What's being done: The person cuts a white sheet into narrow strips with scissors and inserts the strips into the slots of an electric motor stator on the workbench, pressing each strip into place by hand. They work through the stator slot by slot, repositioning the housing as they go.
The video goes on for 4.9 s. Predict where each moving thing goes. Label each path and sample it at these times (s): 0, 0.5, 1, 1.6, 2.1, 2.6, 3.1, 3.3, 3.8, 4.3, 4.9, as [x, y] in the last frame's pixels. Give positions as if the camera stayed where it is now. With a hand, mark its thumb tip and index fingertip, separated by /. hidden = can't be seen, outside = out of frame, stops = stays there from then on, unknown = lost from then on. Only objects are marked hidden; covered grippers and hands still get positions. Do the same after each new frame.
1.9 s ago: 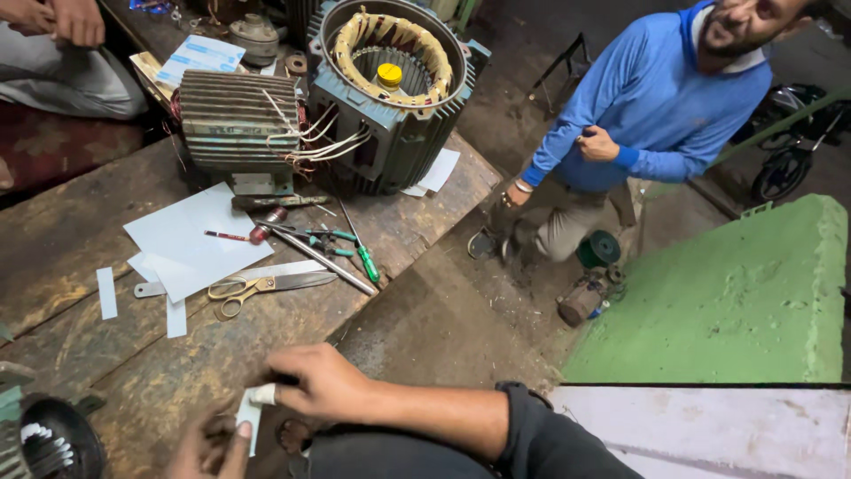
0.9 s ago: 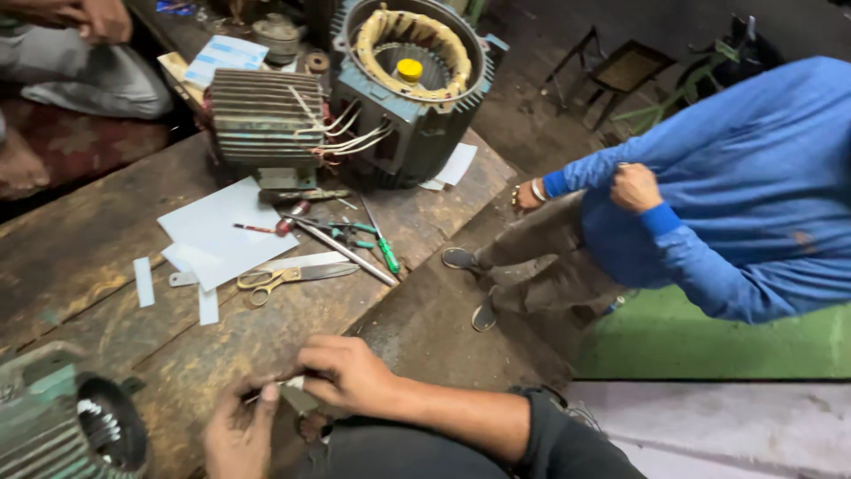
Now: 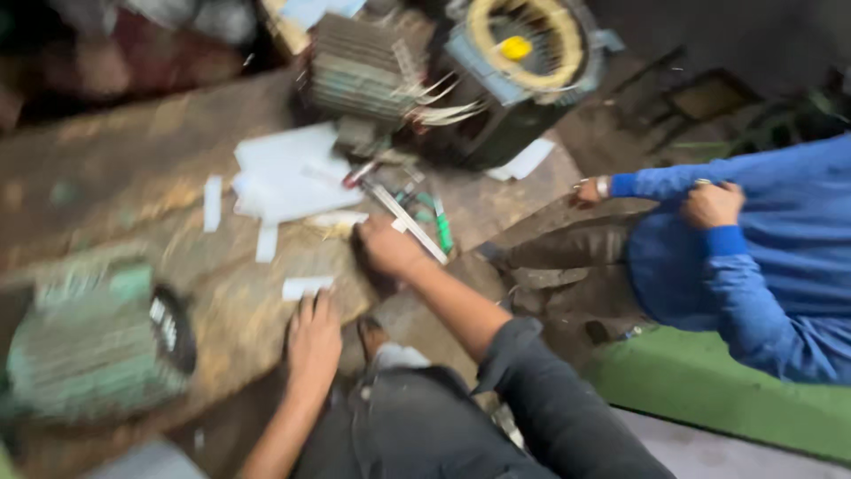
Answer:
brass-handled scissors: [348, 222] [385, 251] [353, 264] [363, 246] [377, 265] [358, 252] [350, 279] [351, 258] [362, 238] stops
narrow white insulation strip: [307, 286] [312, 275] [311, 270] [303, 272] [352, 292] [309, 271] [312, 276] [312, 274] [300, 289] [187, 314] [182, 312]
left hand: [330, 319]/[329, 292] [342, 304]/[330, 277] [342, 305]/[335, 275] [339, 279]/[343, 264] [339, 278]/[333, 271] [337, 286]/[335, 277] [338, 305]/[334, 280] [341, 299]/[338, 285] [283, 293]/[272, 283] [229, 392]/[221, 382] [262, 421]/[257, 413]
right hand: [363, 239]/[357, 226] [378, 242]/[367, 239] [353, 272]/[361, 261] [355, 244]/[357, 233] [355, 282]/[356, 273] [353, 262]/[360, 251] [351, 280]/[356, 268] [351, 264]/[356, 251] [314, 303]/[294, 276] [202, 320]/[181, 306] [176, 313]/[166, 295]

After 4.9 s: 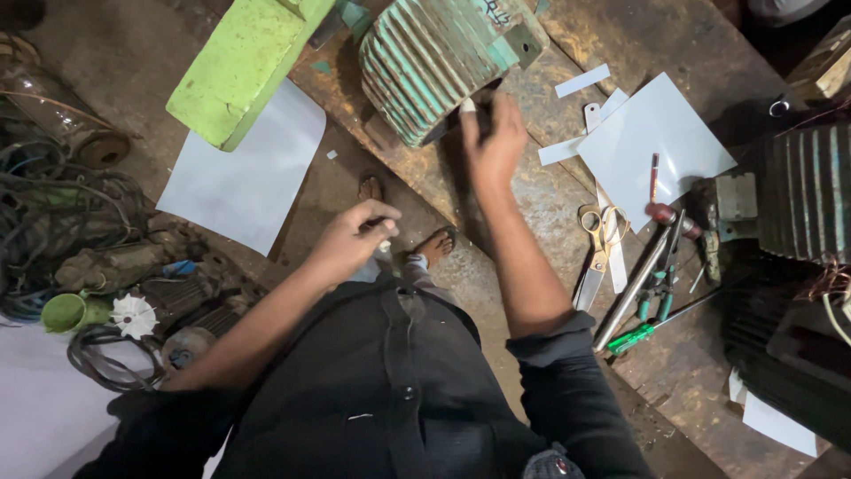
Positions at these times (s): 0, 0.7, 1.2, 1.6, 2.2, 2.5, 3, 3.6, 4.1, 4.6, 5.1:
small green finned motor stator: [436, 64] [436, 64] [437, 63] [447, 71] [474, 97] [479, 113] [449, 74] stops
narrow white insulation strip: [558, 152] [558, 152] [558, 152] hidden hidden hidden [573, 162] [492, 259] [481, 300] [499, 299] [537, 284]
left hand: [392, 226]/[396, 218] [371, 200]/[375, 192] [347, 113]/[355, 104] [391, 38]/[397, 23] [430, 85]/[450, 67] [440, 66]/[449, 49] outside [532, 217]/[536, 204] [491, 288]/[497, 277] [530, 283]/[532, 271] [550, 278]/[550, 259]
right hand: [470, 108]/[486, 92] [472, 123]/[487, 103] [484, 130]/[487, 104] [502, 182]/[523, 170] [533, 214]/[533, 200] [517, 223]/[528, 210] [529, 197]/[548, 175] [508, 278]/[515, 269] [511, 318]/[519, 299] [537, 295]/[548, 291] [557, 303]/[561, 289]

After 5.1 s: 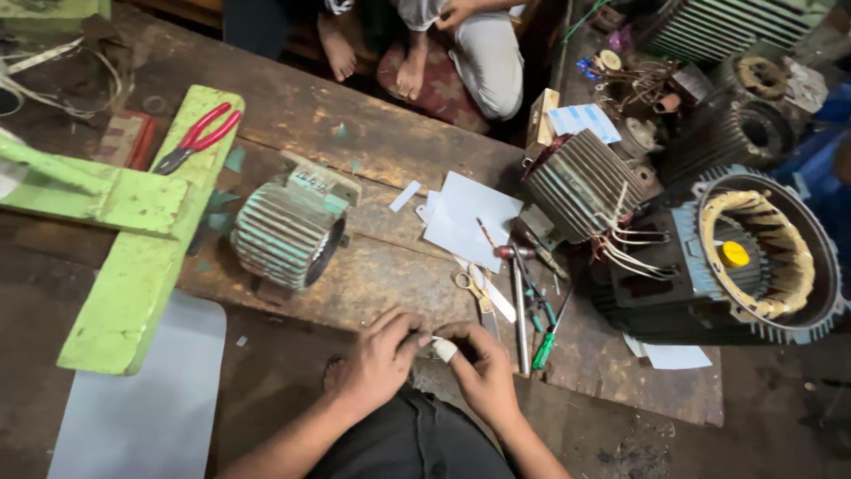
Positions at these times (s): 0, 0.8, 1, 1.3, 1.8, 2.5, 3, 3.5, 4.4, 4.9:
brass-handled scissors: [483, 301] [483, 301] [483, 301] [483, 301] [483, 301] [474, 311] [451, 321] [472, 326] [448, 318] [453, 309]
narrow white insulation strip: [425, 346] [391, 328] [388, 333] [394, 342] [404, 357] [419, 299] stops
left hand: [425, 334]/[419, 321] [390, 327]/[388, 315] [392, 328]/[392, 317] [408, 324]/[410, 314] [419, 343]/[418, 331] [431, 329]/[437, 317] [424, 343]/[436, 316] [433, 327]/[449, 316] [424, 333]/[431, 321] [420, 338]/[430, 323]
right hand: [446, 351]/[442, 340] [423, 341]/[422, 326] [423, 347]/[421, 331] [442, 323]/[446, 316] [443, 359]/[442, 344] [461, 308]/[474, 294] [449, 318]/[452, 302] [456, 308]/[455, 308] [443, 314]/[453, 304] [452, 308]/[457, 288]

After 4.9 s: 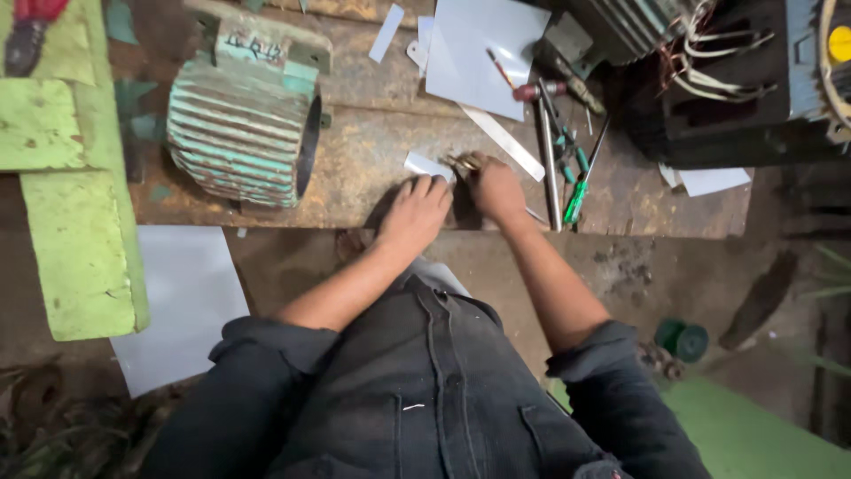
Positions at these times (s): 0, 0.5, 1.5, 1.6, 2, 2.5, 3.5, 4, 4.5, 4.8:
brass-handled scissors: [469, 168] [494, 159] stops
narrow white insulation strip: [427, 165] [398, 178] [284, 186] [288, 187] [306, 191] [295, 189] [276, 187] hidden hidden hidden
narrow white insulation strip: [425, 32] [425, 32] hidden hidden hidden hidden hidden hidden [434, 48] [449, 44]
left hand: [437, 207]/[445, 188] [390, 175]/[382, 159] [237, 235]/[234, 228] [229, 235]/[227, 229] [170, 211]/[164, 207] [117, 161]/[157, 196] [129, 147]/[160, 183] [142, 142]/[171, 153] [141, 139]/[179, 155] [145, 137]/[176, 136]
right hand: [468, 166]/[470, 140] [409, 199]/[411, 163] [299, 191]/[291, 184] [294, 192]/[288, 187] [307, 199]/[308, 180] [304, 198]/[304, 188] [309, 197]/[310, 178] [399, 167]/[401, 144] [414, 99]/[422, 51] [424, 82]/[440, 33]

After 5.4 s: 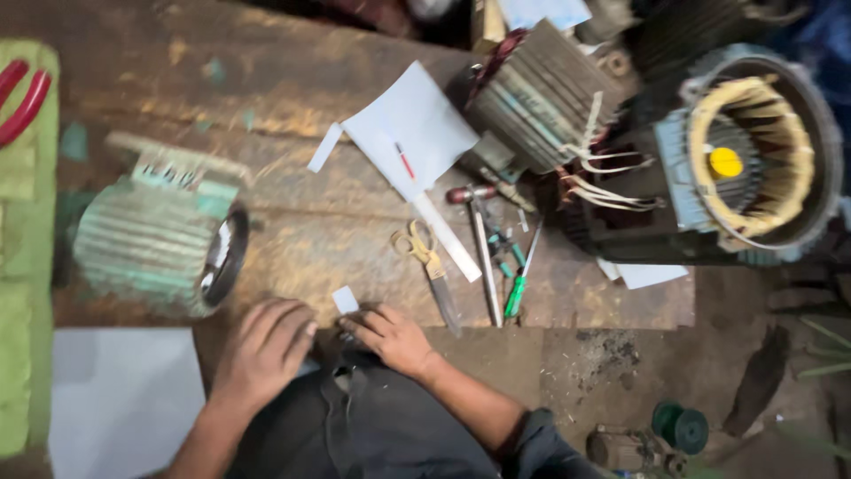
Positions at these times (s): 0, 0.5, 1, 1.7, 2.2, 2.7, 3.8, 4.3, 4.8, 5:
brass-handled scissors: [432, 266] [432, 266] [432, 266] [432, 266] [432, 266] [432, 266] [432, 266] [432, 266] [405, 264] [386, 275]
narrow white insulation strip: [346, 301] [342, 265] [319, 236] [343, 252] [331, 286] [331, 304] [308, 333] [347, 332] [350, 260] [349, 260]
left hand: [304, 326]/[303, 314] [328, 272]/[327, 255] [313, 248]/[314, 238] [325, 246]/[321, 241] [324, 267]/[322, 263] [319, 318]/[324, 285] [310, 326]/[308, 310] [335, 323]/[347, 316] [367, 293]/[371, 277] [367, 304]/[369, 272]
right hand: [364, 338]/[342, 314] [364, 266]/[358, 246] [354, 232]/[351, 227] [362, 219]/[360, 207] [359, 288]/[346, 271] [360, 311]/[353, 301] [327, 337]/[335, 334] [361, 341]/[367, 335] [399, 265]/[407, 246] [380, 273]/[386, 257]

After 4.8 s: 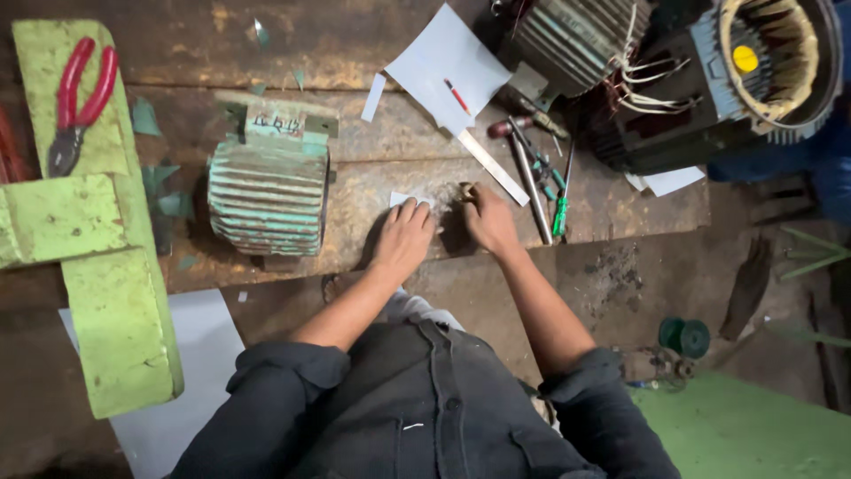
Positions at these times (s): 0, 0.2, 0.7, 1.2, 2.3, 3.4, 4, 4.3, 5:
brass-handled scissors: [464, 196] [447, 209] [446, 196] [476, 223] [433, 221] [463, 187] [465, 200] stops
small green finned motor stator: [270, 189] [270, 189] [270, 189] [270, 189] [270, 189] [270, 189] [270, 189] [260, 195] [238, 213]
narrow white insulation strip: [410, 201] [409, 201] [410, 202] [443, 218] [401, 204] hidden [382, 244] [340, 234] [290, 238]
left hand: [431, 228]/[431, 214] [432, 239]/[429, 210] [429, 234]/[430, 216] [442, 249]/[442, 235] [411, 243]/[417, 218] [394, 221]/[407, 208] [367, 238]/[360, 235] [231, 197]/[192, 186] [190, 209]/[158, 212]
right hand: [460, 196]/[463, 179] [442, 208]/[444, 193] [446, 197]/[443, 179] [451, 216]/[444, 208] [430, 219]/[436, 207] [457, 202]/[480, 170] [394, 260]/[391, 224] [346, 245]/[337, 228] [304, 240]/[301, 233]

